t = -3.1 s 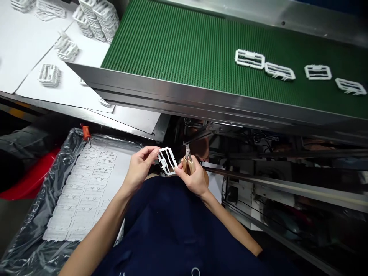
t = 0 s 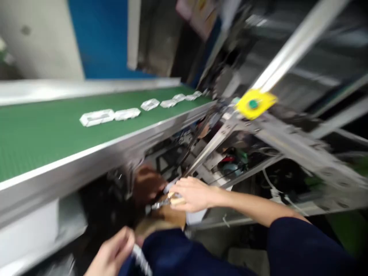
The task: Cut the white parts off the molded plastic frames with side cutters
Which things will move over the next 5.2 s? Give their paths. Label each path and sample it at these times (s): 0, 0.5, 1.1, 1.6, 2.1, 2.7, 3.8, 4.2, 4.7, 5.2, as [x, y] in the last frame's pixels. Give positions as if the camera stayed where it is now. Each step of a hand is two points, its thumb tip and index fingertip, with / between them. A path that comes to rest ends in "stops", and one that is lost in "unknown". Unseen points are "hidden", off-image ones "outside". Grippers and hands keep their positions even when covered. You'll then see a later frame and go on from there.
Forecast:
side cutters with tan handles: [168, 202] [148, 242] [143, 245] [147, 232] [147, 224] [145, 226] [140, 198] [98, 127] [64, 101] [105, 210]
white plastic frame: [141, 259] outside outside outside [122, 269] [124, 270] [117, 256] [136, 250] outside outside
white plastic frame: [97, 117] [97, 117] [97, 117] [97, 117] [97, 117] [97, 117] [97, 117] [97, 117] [83, 118] [101, 247]
left hand: [143, 234]/[139, 245] [122, 267]/outside [127, 266]/outside [129, 258]/[130, 262] [101, 249]/[131, 231] [107, 243]/[139, 234] [103, 241]/[121, 226] [139, 240]/[140, 225] [98, 260]/[102, 248] [73, 267]/[78, 253]
right hand: [174, 207]/[172, 196] [155, 244]/[148, 234] [151, 242]/[149, 232] [153, 225]/[157, 221] [151, 225]/[149, 218] [151, 224]/[147, 218] [141, 207]/[145, 204] [99, 140]/[105, 136] [85, 119]/[78, 109] [102, 248]/[112, 228]

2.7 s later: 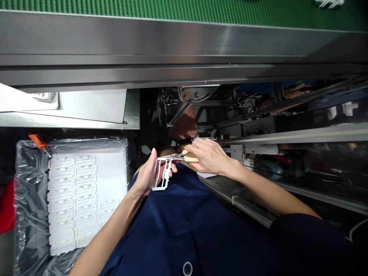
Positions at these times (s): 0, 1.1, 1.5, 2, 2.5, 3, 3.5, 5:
side cutters with tan handles: [183, 156] [192, 133] outside outside [172, 122] [183, 142] [178, 149] [183, 173]
white plastic frame: [162, 173] [159, 161] [168, 164] [145, 173] [125, 176] [138, 179] [143, 170] hidden
white plastic frame: outside outside outside outside [157, 151] [172, 165] [170, 172] [166, 204]
left hand: [156, 148]/[178, 160] [152, 144]/[167, 143] [173, 161]/[177, 152] [147, 154]/[150, 148] [136, 150]/[140, 142] [157, 157]/[154, 162] [159, 158]/[155, 164] [154, 185]/[160, 187]
right hand: [189, 159]/[187, 152] [190, 141]/[193, 141] outside outside [160, 154]/[171, 144] [175, 166]/[180, 157] [174, 173]/[177, 162] [196, 175]/[185, 170]

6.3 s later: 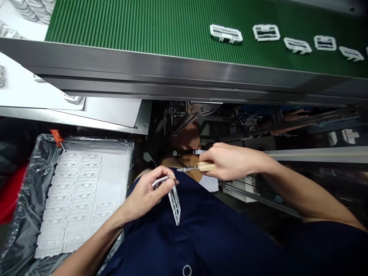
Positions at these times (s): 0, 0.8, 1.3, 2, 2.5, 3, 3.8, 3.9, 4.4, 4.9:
side cutters with tan handles: [195, 167] [188, 166] [188, 168] [185, 165] [186, 165] [187, 160] [185, 157] [183, 158] [181, 160] [194, 151]
white plastic frame: [161, 181] [156, 182] [155, 182] [156, 180] [158, 180] [161, 180] [161, 166] stops
white plastic frame: [174, 204] [160, 181] [159, 182] [160, 180] [162, 180] [164, 180] [163, 166] [162, 166] [163, 164] [170, 160]
left hand: [175, 185]/[175, 181] [161, 163]/[171, 161] [161, 164]/[171, 163] [162, 162]/[172, 160] [164, 162]/[173, 160] [165, 162]/[175, 159] [156, 151]/[166, 146] [155, 151]/[166, 146] [155, 151]/[165, 146] [157, 148]/[165, 142]
right hand: [205, 170]/[212, 173] [194, 169]/[191, 165] [193, 169]/[194, 170] [190, 168]/[188, 163] [191, 167]/[191, 166] [190, 164]/[193, 166] [178, 169]/[180, 168] [176, 171]/[178, 170] [172, 175]/[175, 173] [180, 163]/[184, 163]

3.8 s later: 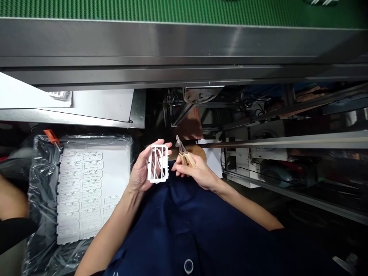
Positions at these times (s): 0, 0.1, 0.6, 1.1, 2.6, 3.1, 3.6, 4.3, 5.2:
side cutters with tan handles: [183, 152] [181, 153] [178, 156] [192, 145] [160, 131] [114, 107] stops
white plastic frame: [159, 163] [159, 163] [159, 161] [166, 157] hidden hidden hidden hidden hidden
left hand: [151, 147]/[162, 141] [150, 147]/[161, 141] [150, 147]/[161, 141] [152, 144]/[159, 137] [137, 170]/[135, 171] [116, 208]/[104, 213] [113, 210]/[105, 212] unknown
right hand: [174, 166]/[178, 164] [172, 168]/[176, 166] [169, 173]/[173, 169] [177, 160]/[182, 159] [148, 142]/[153, 132] [111, 114]/[115, 102] [108, 198]/[101, 195] [111, 188]/[109, 182] unknown

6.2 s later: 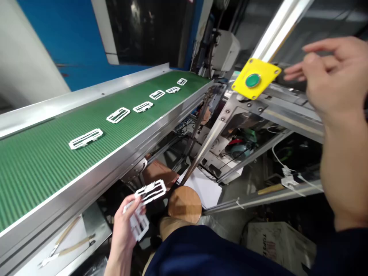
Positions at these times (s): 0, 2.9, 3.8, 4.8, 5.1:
side cutters with tan handles: [64, 244] [64, 244] [64, 244] [135, 215] [141, 219]
white plastic frame: [139, 224] [166, 237] outside outside outside
white plastic frame: [86, 139] [86, 139] outside outside outside
left hand: [140, 194]/[140, 195] [165, 218]/[171, 226] outside outside outside
right hand: [313, 58]/[298, 51] [129, 91]/[128, 97] outside [126, 224]/[134, 224] [139, 236]/[141, 234]

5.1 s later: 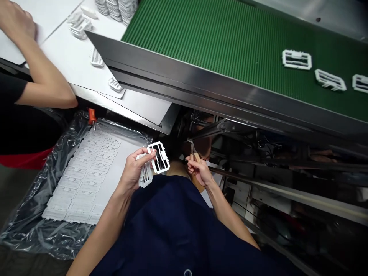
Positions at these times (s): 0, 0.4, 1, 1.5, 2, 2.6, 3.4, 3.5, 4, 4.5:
side cutters with tan handles: [194, 153] [194, 152] [193, 156] [193, 159] [193, 163] [184, 181] [200, 193] [200, 193] [200, 194] [203, 187]
white plastic frame: [145, 171] [152, 172] [154, 174] [152, 171] [143, 165] [158, 183] [173, 187] [173, 186] [176, 187] [173, 183]
white plastic frame: [159, 157] [170, 160] [174, 163] [178, 167] [180, 177] [192, 213] [215, 220] [215, 220] [218, 224] [207, 219]
left hand: [157, 153]/[154, 153] [165, 154]/[163, 153] [166, 156]/[162, 154] [165, 151]/[165, 151] [169, 156]/[164, 159] [174, 184]/[171, 189] [185, 190]/[180, 196] [185, 190]/[180, 196] [187, 192]/[182, 198] [187, 188]/[182, 191]
right hand: [189, 161]/[188, 160] [184, 163]/[183, 159] [178, 169]/[181, 162] [181, 167]/[183, 167] [184, 172]/[185, 170] [180, 191]/[178, 185] [214, 202]/[206, 186] [215, 202]/[206, 186] [214, 202]/[212, 190] [213, 191]/[217, 190]

